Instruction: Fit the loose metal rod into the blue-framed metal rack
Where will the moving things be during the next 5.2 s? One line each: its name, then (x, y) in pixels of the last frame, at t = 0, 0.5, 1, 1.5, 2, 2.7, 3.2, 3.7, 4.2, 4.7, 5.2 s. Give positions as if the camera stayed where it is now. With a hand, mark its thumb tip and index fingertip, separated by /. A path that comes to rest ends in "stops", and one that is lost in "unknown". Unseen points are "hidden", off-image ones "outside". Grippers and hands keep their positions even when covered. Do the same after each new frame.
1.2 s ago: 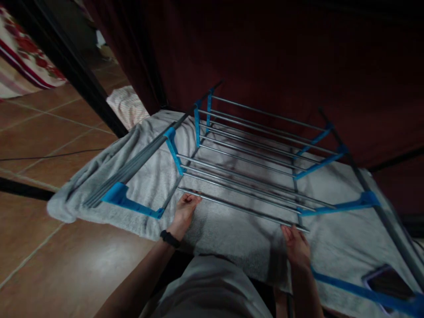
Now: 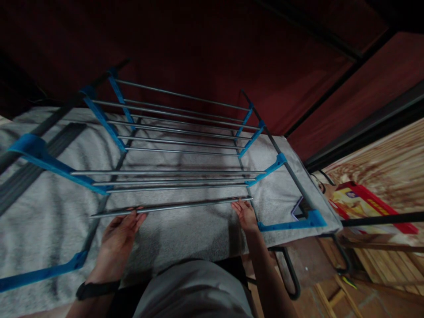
left hand: (138, 214)/(128, 217) (139, 213)/(130, 218) (140, 213)/(129, 220) (145, 214)/(134, 219) (145, 216)/(135, 218) (145, 215)/(140, 219) (158, 218)/(163, 211) (158, 215)/(163, 209) (152, 222)/(164, 207) stops

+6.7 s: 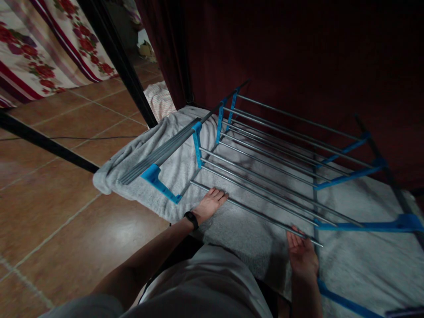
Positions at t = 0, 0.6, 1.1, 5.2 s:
silver metal rod: (250, 210) (245, 206) (245, 204) (241, 209)
left hand: (217, 203)/(229, 197) (215, 199)/(225, 194) (218, 196)/(223, 192) (223, 197)/(216, 196)

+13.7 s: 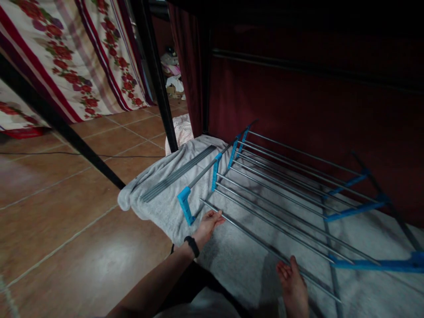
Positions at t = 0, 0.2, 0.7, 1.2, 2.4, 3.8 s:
silver metal rod: (254, 239) (254, 240) (254, 237) (254, 240) (250, 229) (259, 235)
left hand: (223, 211)/(218, 217) (224, 211)/(219, 216) (224, 209)/(220, 216) (224, 211)/(218, 215) (237, 221)/(231, 222) (233, 217)/(235, 218)

